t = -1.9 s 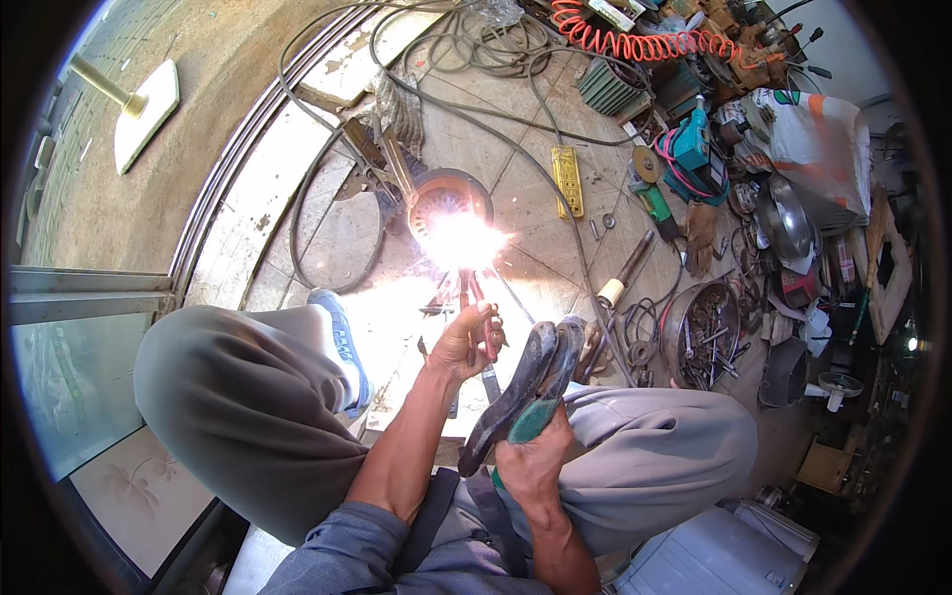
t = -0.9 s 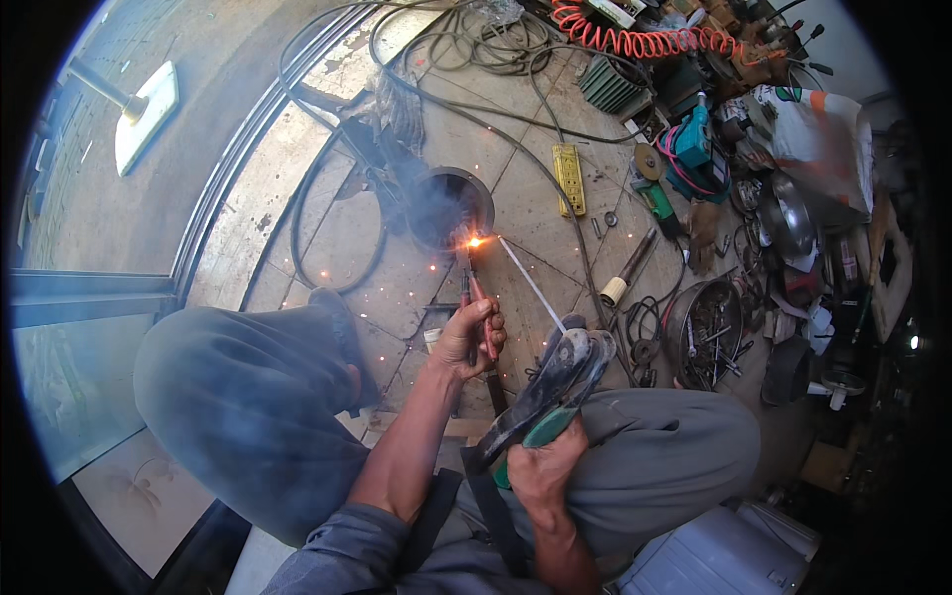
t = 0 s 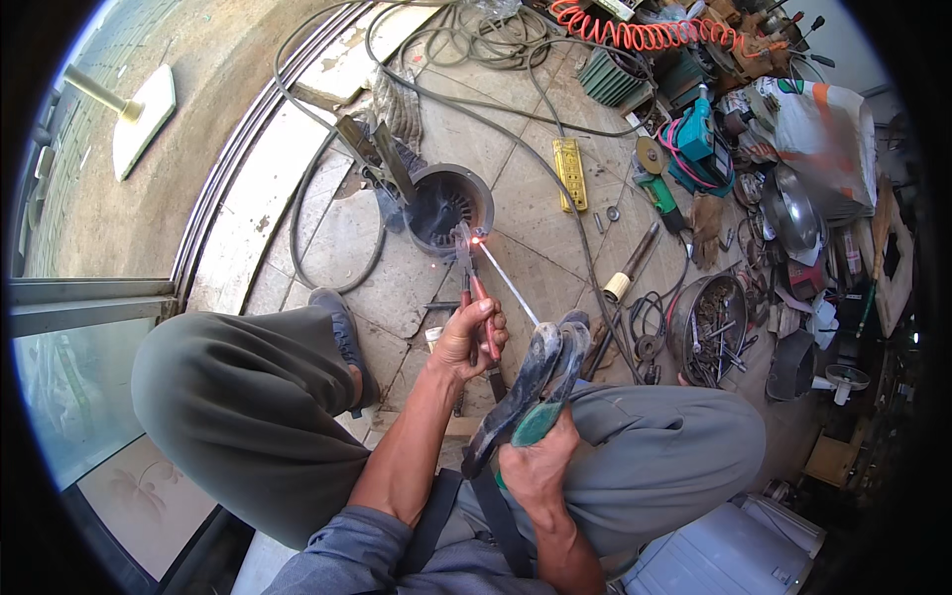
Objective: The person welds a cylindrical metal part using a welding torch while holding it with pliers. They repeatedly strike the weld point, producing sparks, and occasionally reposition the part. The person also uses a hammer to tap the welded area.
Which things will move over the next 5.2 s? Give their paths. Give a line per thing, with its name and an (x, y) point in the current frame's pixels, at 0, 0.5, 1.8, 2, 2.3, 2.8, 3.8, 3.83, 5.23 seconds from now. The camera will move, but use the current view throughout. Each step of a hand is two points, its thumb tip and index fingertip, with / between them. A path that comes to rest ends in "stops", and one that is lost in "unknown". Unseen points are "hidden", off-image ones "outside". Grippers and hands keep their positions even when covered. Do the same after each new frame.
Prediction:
red-handled pliers: (473, 281) (473, 280) (501, 284) (498, 281) (496, 282) (501, 281) (500, 281) (500, 282) (507, 288)
green-handled welding electrode holder with rod: (533, 393) (533, 392) (574, 404) (572, 403) (548, 398) (531, 394) stops
left hand: (486, 300)/(491, 307) (488, 302)/(492, 307) (510, 310)/(514, 307) (507, 308)/(514, 301) (511, 317)/(516, 299) (517, 318)/(523, 301) stops
right hand: (508, 423)/(527, 399) (507, 424)/(526, 404) (546, 410)/(553, 397) (538, 419)/(547, 402) (518, 431)/(531, 402) (503, 421)/(528, 400) (505, 419)/(526, 400) stops

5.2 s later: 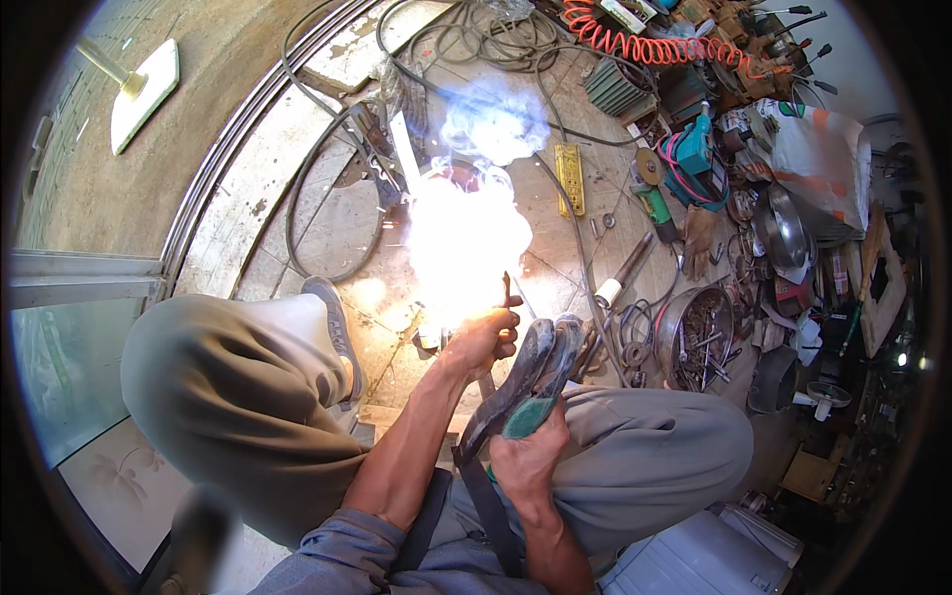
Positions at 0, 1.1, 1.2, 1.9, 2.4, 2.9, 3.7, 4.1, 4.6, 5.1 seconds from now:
red-handled pliers: (504, 287) (492, 280) (491, 279) (466, 270) (461, 258) (460, 257) (486, 349) (438, 398) (447, 368) (506, 357)
green-handled welding electrode holder with rod: (525, 388) (552, 403) (554, 403) (552, 396) (537, 388) (545, 393) (714, 380) (694, 381) (675, 392) (615, 463)
small metal bolt-and-nut workpiece: hidden (491, 235) (491, 234) (493, 241) (488, 233) (490, 231) (471, 254) (452, 281) (472, 265) (544, 275)
left hand: (513, 315)/(522, 304) (502, 310)/(506, 309) (498, 310)/(501, 309) (457, 297)/(436, 309) (455, 269)/(421, 276) (452, 274)/(428, 275) (519, 411)/(521, 392) (446, 479)/(490, 453) (442, 446)/(476, 415) (519, 431)/(517, 388)
right hand: (497, 411)/(522, 399) (519, 439)/(531, 416) (520, 439)/(533, 415) (523, 426)/(541, 411) (513, 419)/(527, 394) (519, 419)/(535, 390) (677, 391)/(706, 367) (656, 393)/(685, 375) (638, 402)/(665, 388) (532, 466)/(580, 441)

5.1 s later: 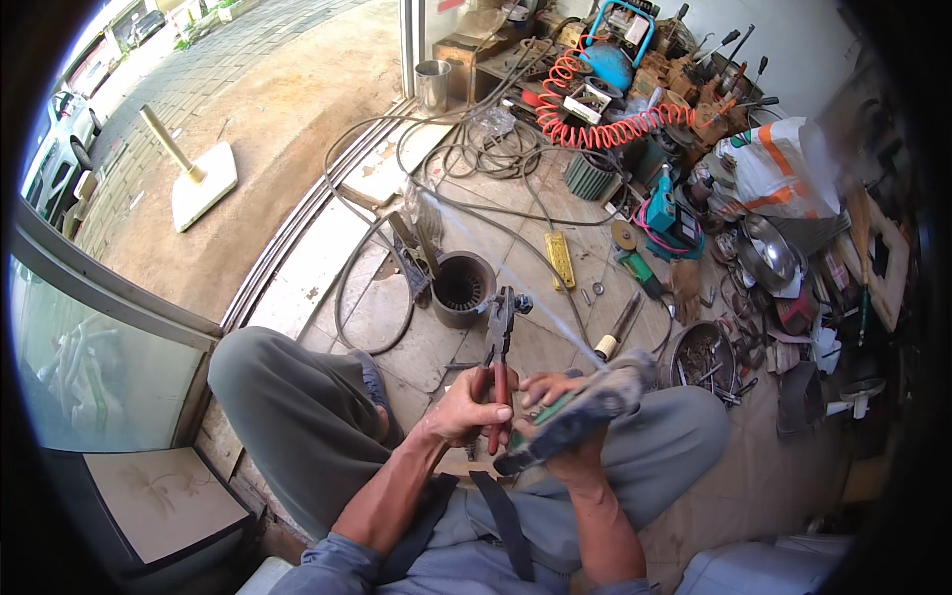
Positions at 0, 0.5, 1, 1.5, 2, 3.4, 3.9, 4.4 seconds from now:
red-handled pliers: (498, 361) (494, 355) (469, 348) (467, 341) (476, 343) (478, 342) (480, 351) (480, 351)
green-handled welding electrode holder with rod: (577, 414) (538, 410) (564, 406) (588, 395) (564, 395) (534, 401) stops
small metal bolt-and-nut workpiece: (516, 303) (513, 302) (478, 309) (476, 313) (482, 314) (489, 311) hidden hidden
left hand: (511, 411)/(512, 390) (511, 396)/(497, 378) (482, 382)/(490, 368) (475, 362)/(473, 362) (484, 363)/(475, 359) stops
right hand: (515, 419)/(545, 396) (496, 412)/(511, 390) (520, 404)/(540, 389) (555, 395)/(563, 400) (537, 407)/(544, 402) (522, 419)/(534, 411) stops

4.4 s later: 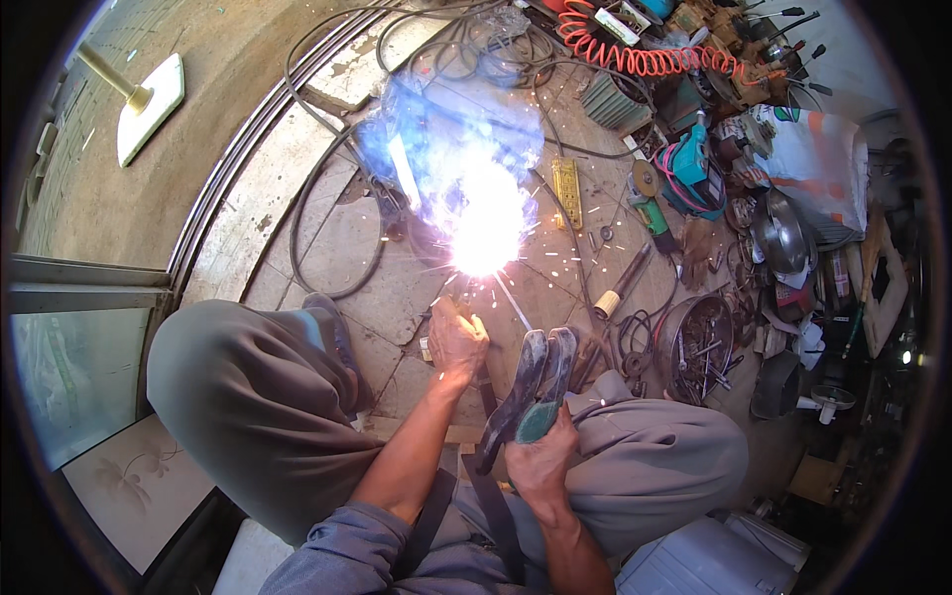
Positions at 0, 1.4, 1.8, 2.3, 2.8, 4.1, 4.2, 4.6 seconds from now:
red-handled pliers: (464, 303) (463, 297) (461, 294) (454, 294) (461, 299) (450, 262) (453, 264) (457, 272)
green-handled welding electrode holder with rod: (533, 394) (570, 402) (582, 405) (596, 416) (593, 413) (585, 409) (583, 407) (571, 406)
small metal bolt-and-nut workpiece: hidden (475, 254) (485, 256) (491, 266) (502, 260) (464, 215) (467, 217) (465, 225)
left hand: (470, 316)/(453, 307) (472, 321)/(456, 314) (466, 318)/(454, 295) (455, 318)/(443, 286) (458, 317)/(450, 291) (467, 297)/(468, 289) (470, 297)/(470, 291) (474, 294)/(469, 297)
right hand: (508, 418)/(529, 409) (542, 412)/(546, 403) (551, 410)/(555, 410) (561, 417)/(577, 411) (564, 429)/(574, 411) (551, 412)/(563, 412) (551, 421)/(559, 411) (539, 415)/(548, 408)

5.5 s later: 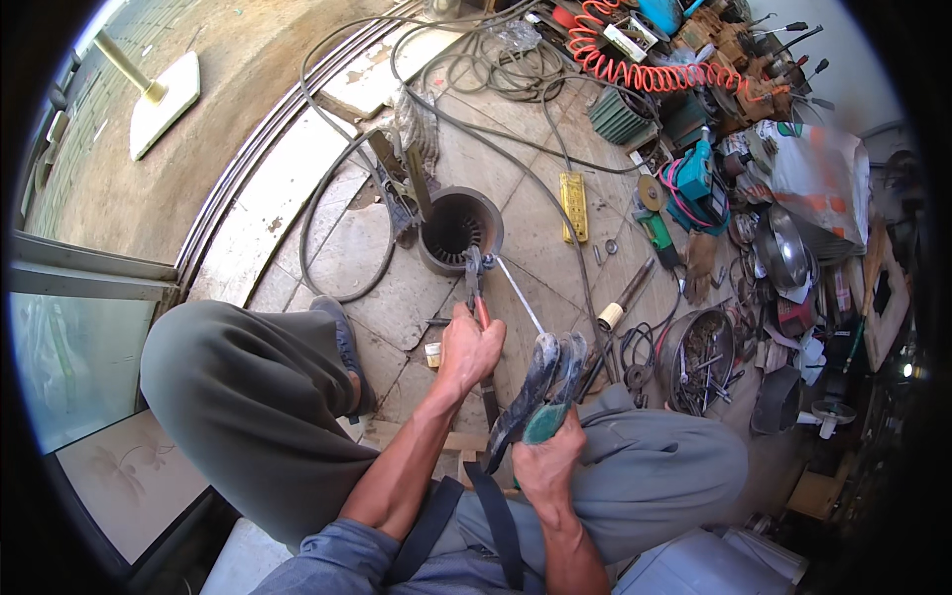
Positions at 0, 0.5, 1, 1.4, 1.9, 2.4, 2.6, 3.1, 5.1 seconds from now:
green-handled welding electrode holder with rod: (541, 397) (536, 398) (534, 397) (534, 396) (534, 396) (531, 396) (531, 396) (573, 401) (587, 399)
small metal bolt-and-nut workpiece: (486, 260) (487, 260) (487, 259) (487, 260) hidden hidden hidden (486, 263) (480, 227)
left hand: (493, 323)/(471, 318) (494, 323)/(470, 319) (494, 324)/(470, 320) (494, 325)/(470, 319) (500, 327)/(479, 317) (502, 328)/(473, 322) (502, 329)/(475, 321) (493, 324)/(468, 319) (457, 300)/(506, 297)
right hand: (522, 417)/(540, 404) (518, 418)/(534, 407) (518, 417)/(532, 401) (517, 417)/(533, 409) (514, 422)/(530, 410) (508, 416)/(532, 409) (508, 418)/(533, 410) (547, 424)/(558, 400) (561, 421)/(571, 400)

